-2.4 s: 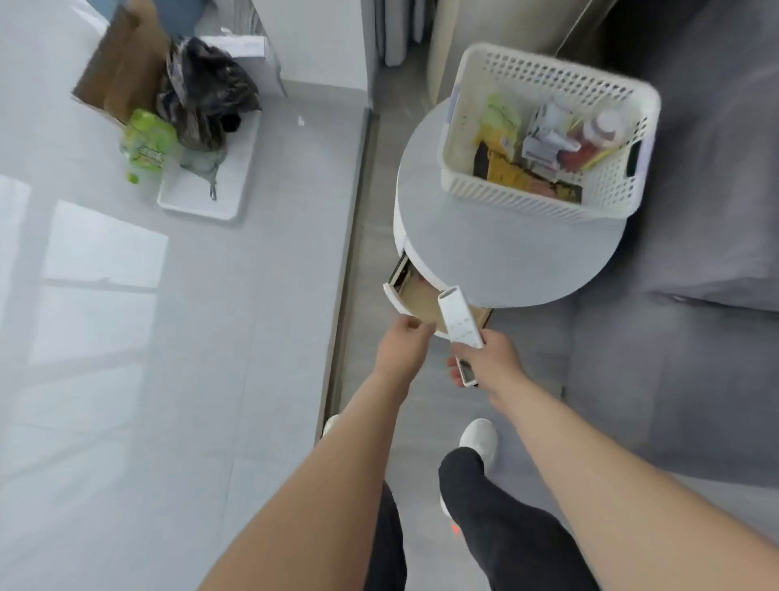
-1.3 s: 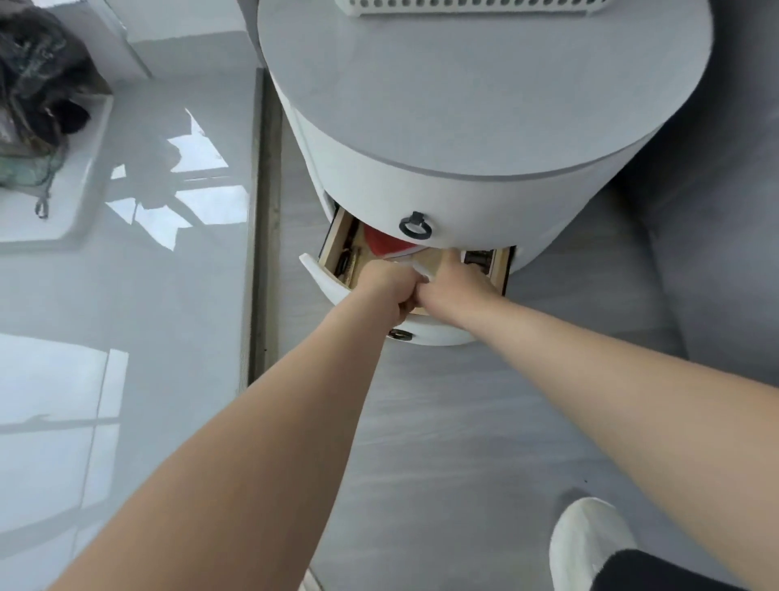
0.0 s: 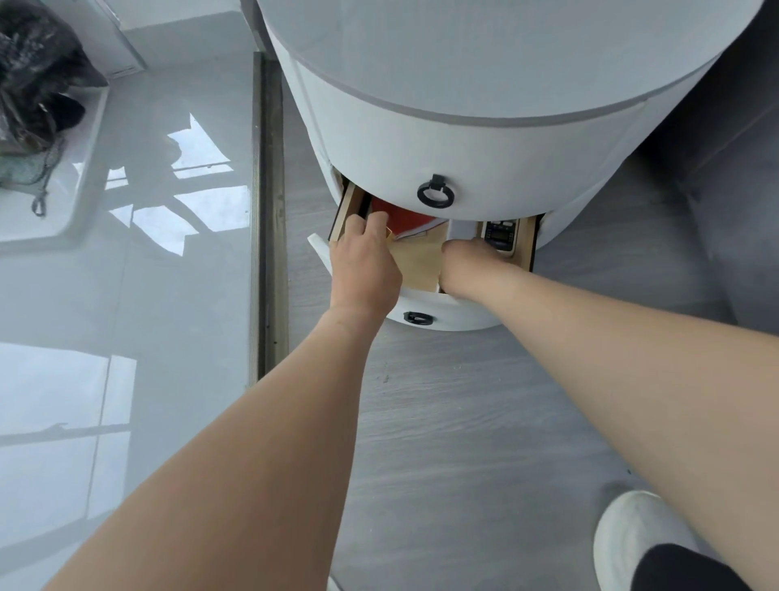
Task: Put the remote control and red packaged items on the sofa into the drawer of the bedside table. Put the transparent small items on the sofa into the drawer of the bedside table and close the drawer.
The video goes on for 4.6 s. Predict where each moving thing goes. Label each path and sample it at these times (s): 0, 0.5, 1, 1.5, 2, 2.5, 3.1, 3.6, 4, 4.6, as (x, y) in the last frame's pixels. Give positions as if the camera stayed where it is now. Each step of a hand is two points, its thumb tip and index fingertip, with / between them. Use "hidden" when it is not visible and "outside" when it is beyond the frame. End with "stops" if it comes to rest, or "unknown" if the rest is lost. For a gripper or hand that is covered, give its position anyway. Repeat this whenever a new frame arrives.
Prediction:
small gold trinket: (389, 233) (390, 235) (390, 238) (378, 229) (381, 264) (368, 253) stops
left hand: (364, 257)/(379, 227) (367, 259)/(381, 230) (384, 246)/(377, 226) (384, 215)/(371, 209) (326, 232)/(327, 218) (330, 233)/(332, 220) (328, 235)/(323, 219) (334, 233)/(325, 216) (416, 151)/(397, 179) unknown
right hand: (457, 276)/(454, 263) (439, 267)/(437, 264) (458, 248)/(451, 248) (371, 242)/(382, 242) (389, 260)/(396, 260) (370, 245)/(374, 224) (386, 252)/(378, 255) (394, 259)/(386, 262) (594, 260)/(573, 245) unknown

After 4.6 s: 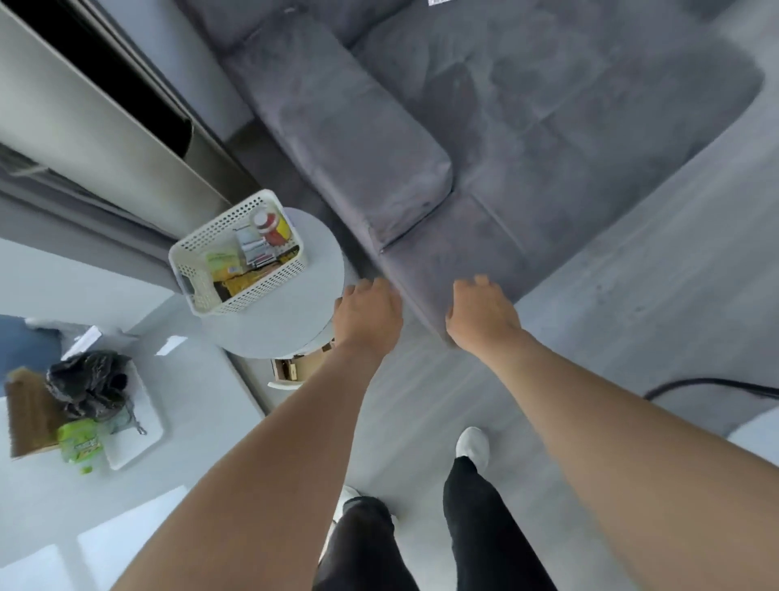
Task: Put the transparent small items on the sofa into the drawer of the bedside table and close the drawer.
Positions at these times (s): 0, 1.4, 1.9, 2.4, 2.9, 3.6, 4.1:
clear plastic case with printed text: (439, 2) (439, 2) (439, 2) (441, 0) (480, 11) (545, 75) (471, 353)
left hand: (388, 288)/(381, 297) outside outside outside/(425, 7) (486, 6)/(481, 11) (555, 66)/(527, 78) (477, 369)/(431, 379)
right hand: (457, 307)/(463, 289) outside (484, 1)/outside (470, 45)/(470, 16) outside (553, 37)/(570, 27) (467, 336)/(424, 327)

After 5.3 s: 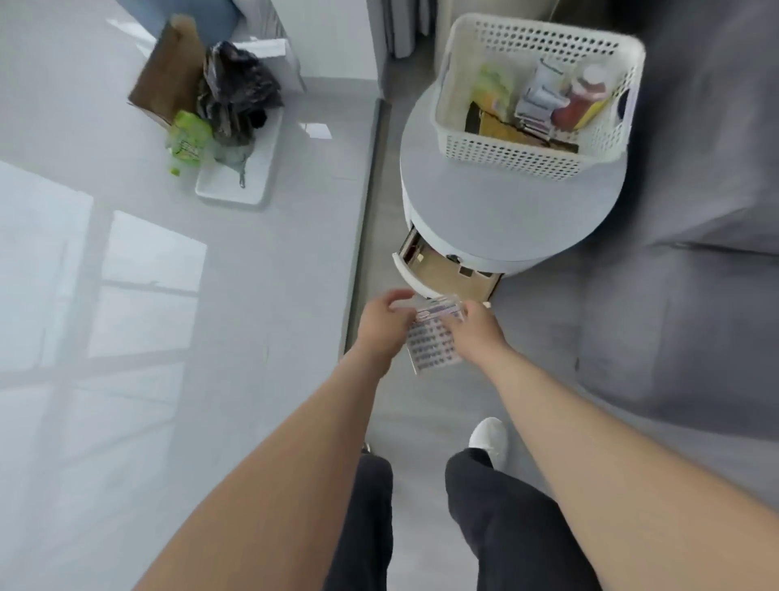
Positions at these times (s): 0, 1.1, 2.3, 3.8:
clear plastic case with printed text: (435, 334) (439, 274) (432, 272) (446, 256)
wooden drawer with curved white front: (443, 277) (443, 277) (445, 277) (452, 260)
left hand: (410, 315)/(412, 297) (422, 262)/(425, 264) (415, 279)/(398, 256) (449, 284)/(444, 274)
right hand: (446, 311)/(450, 312) (430, 285)/(442, 271) (436, 277)/(442, 290) (467, 295)/(467, 295)

